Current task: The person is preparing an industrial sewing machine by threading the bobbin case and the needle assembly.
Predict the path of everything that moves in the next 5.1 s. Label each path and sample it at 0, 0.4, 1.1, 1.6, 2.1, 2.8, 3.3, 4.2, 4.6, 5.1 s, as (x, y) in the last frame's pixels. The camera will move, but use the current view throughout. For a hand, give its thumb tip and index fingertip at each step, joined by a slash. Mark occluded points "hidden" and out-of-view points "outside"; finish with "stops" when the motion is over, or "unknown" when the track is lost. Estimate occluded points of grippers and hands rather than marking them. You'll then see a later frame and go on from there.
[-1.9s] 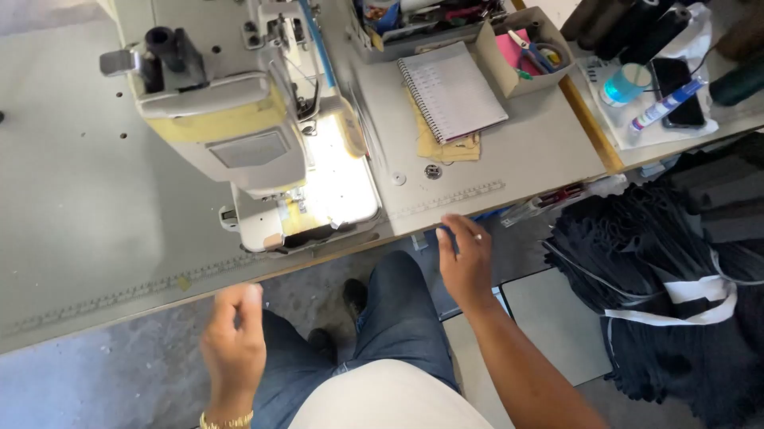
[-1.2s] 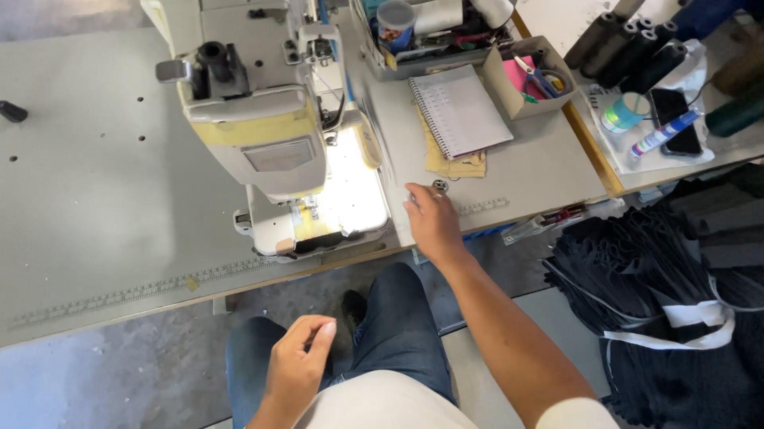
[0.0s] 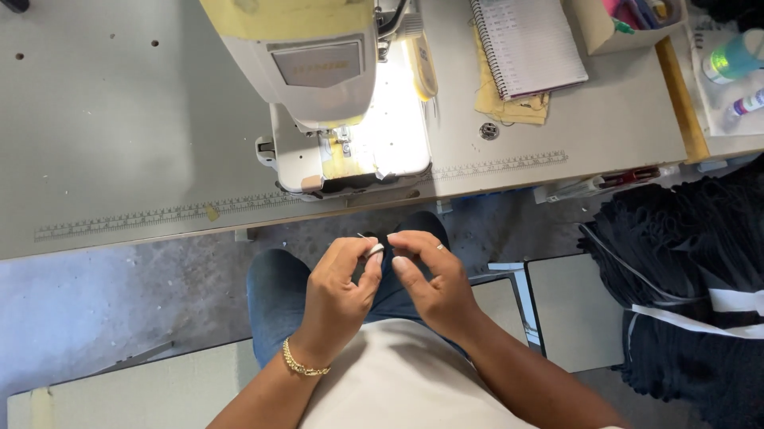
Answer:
white thread bobbin: (375, 250) (376, 254) (378, 261) (378, 251) (390, 246) (459, 229) (523, 235) (435, 249) (408, 260) (392, 262)
metal bobbin case: (488, 131) (488, 131) (488, 131) (488, 131) (488, 131) (488, 131) (453, 172) (376, 262) (363, 264) (369, 268)
left hand: (377, 255)/(377, 246) (377, 263)/(382, 254) (381, 267)/(381, 266) (382, 255)/(378, 258) (399, 248)/(393, 254) (478, 229)/(471, 241) (480, 150)/(490, 152) (360, 261)/(370, 247) (349, 266)/(355, 247) (355, 270)/(364, 243)
right hand: (401, 260)/(392, 240) (384, 257)/(378, 247) (413, 234)/(405, 240) (425, 235)/(419, 238) (394, 271)/(385, 228) (479, 249)/(480, 221) (540, 237)/(532, 236) (436, 262)/(437, 241) (403, 272)/(404, 251) (391, 273)/(387, 250)

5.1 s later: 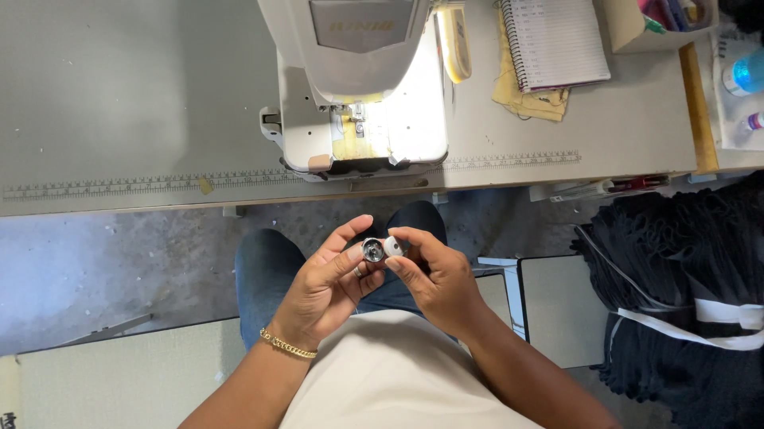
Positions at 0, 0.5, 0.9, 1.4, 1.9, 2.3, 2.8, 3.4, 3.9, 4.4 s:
white thread bobbin: (393, 247) (379, 253) (375, 256) (361, 252) (364, 255) (357, 250) hidden hidden (358, 250) (375, 232)
metal bobbin case: (372, 250) (371, 255) (367, 253) (361, 251) (366, 254) (360, 250) (367, 255) (367, 257) (360, 250) (375, 234)
left hand: (358, 252)/(368, 225) (367, 256)/(371, 225) (380, 268)/(371, 228) (365, 256)/(366, 231) (367, 260)/(362, 243) (359, 251)/(358, 237) (372, 263)/(369, 244) (370, 262)/(366, 247) (356, 253)/(360, 234) (378, 243)/(378, 221)
right hand: (396, 257)/(393, 233) (384, 266)/(380, 238) (386, 269)/(379, 244) (407, 264)/(407, 266) (428, 251)/(429, 257) (430, 252)/(432, 256) (416, 265)/(415, 270) (415, 259)/(412, 263) (413, 275)/(409, 280) (404, 278)/(400, 286)

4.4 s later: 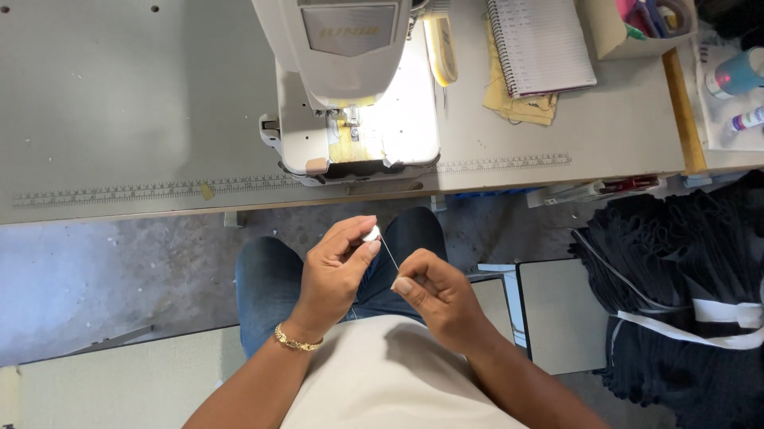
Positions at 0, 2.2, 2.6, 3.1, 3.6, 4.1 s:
thread snips: hidden hidden hidden (438, 77) (516, 137) (387, 194)
left hand: (375, 244)/(374, 223) (362, 178)/(373, 169) (363, 219)/(372, 227) unknown
right hand: (400, 277)/(396, 285) (390, 229)/(391, 235) (468, 115)/(459, 110) (449, 47)/(436, 68) (512, 150)/(508, 158) (388, 201)/(390, 191)

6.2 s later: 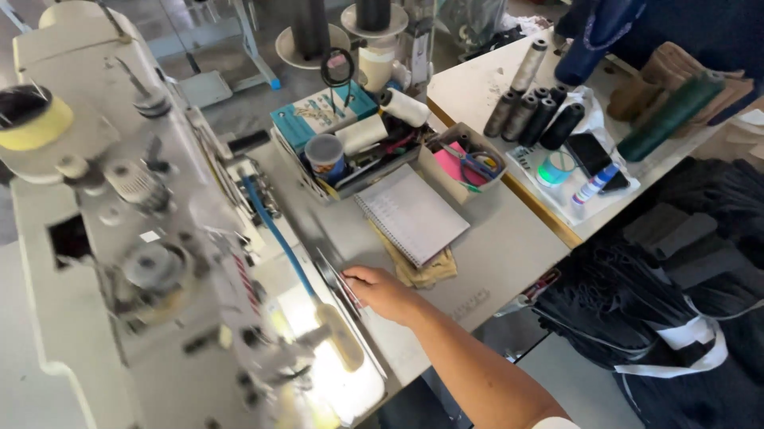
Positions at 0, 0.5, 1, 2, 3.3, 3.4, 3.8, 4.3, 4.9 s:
thread snips: (350, 290) (348, 299) (396, 282) (496, 278) (469, 192) (467, 162) (433, 79) (405, 48) hidden
dark gray thread cone: (372, 13) (372, 13) (372, 13) (372, 13) (372, 13) (372, 13) (372, 13) (372, 13) outside
right hand: (354, 281)/(346, 276) (347, 292)/(344, 289) (403, 280)/(393, 277) (496, 279)/(492, 288) (468, 196)/(463, 207) (465, 167)/(455, 177) (436, 88)/(426, 90) (409, 51)/(409, 45) (376, 36)/(370, 25)

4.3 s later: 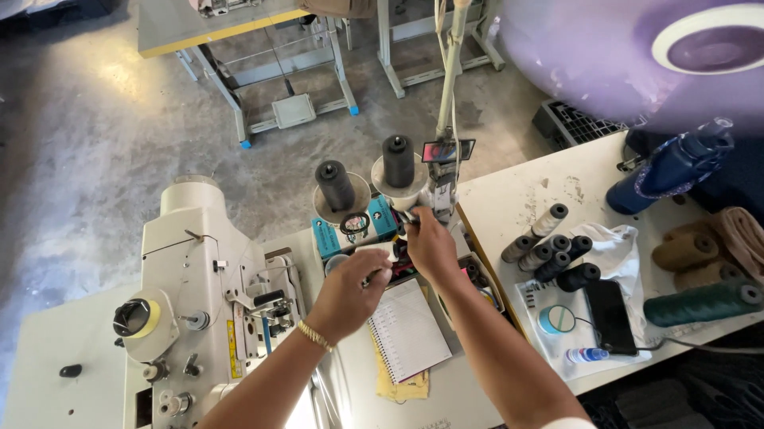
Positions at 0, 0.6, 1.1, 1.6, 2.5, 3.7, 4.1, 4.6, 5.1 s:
thread snips: (408, 218) hidden hidden hidden hidden hidden hidden (447, 257) (458, 263)
dark gray thread cone: (399, 161) (395, 156) (395, 153) (394, 146) (497, 250) (502, 232) stops
white thread cone: (421, 234) (421, 234) (421, 234) (421, 234) (421, 234) (410, 237) (413, 226) (404, 268) (408, 268)
left hand: (389, 271)/(392, 266) (383, 300)/(390, 300) (379, 294)/(384, 297) (341, 270)/(354, 271) (346, 275)/(356, 287) (334, 280)/(348, 294) (334, 275)/(348, 286) (357, 282)/(359, 277) (388, 304)/(374, 281)
right hand: (409, 225)/(414, 212) (392, 194)/(390, 184) (382, 186)/(387, 186) (384, 160)/(404, 127) (486, 254)/(516, 236) (411, 246)/(413, 226) (403, 237)/(412, 214) (417, 271)/(413, 232) (421, 274)/(434, 243)

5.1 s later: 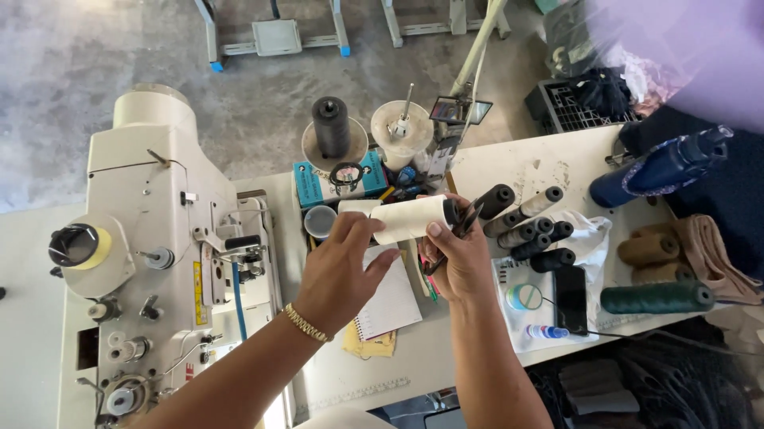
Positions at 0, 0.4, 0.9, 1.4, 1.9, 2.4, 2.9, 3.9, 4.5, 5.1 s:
thread snips: (467, 220) (456, 223) (453, 227) (466, 199) hidden hidden hidden (415, 203) (398, 202) (413, 232)
white thread cone: (411, 219) (405, 219) (402, 234) (416, 207) (406, 204) (425, 160) (425, 67) (406, 113) stops
left hand: (391, 252)/(379, 227) (390, 235)/(383, 233) (365, 209)/(365, 211) (363, 194)/(361, 200) (384, 165)/(382, 171) (410, 142)/(407, 151) (420, 94)/(414, 104) (387, 168)/(379, 174) (364, 198)/(359, 204) (357, 206)/(354, 207)
right hand: (428, 226)/(444, 196) (415, 225)/(437, 200) (418, 229)/(427, 204) (437, 204)/(441, 174) (404, 219)/(416, 181) (411, 171)/(435, 138) (409, 81)/(444, 51) (409, 171)/(399, 173) (399, 158)/(391, 158) (411, 187)/(406, 189)

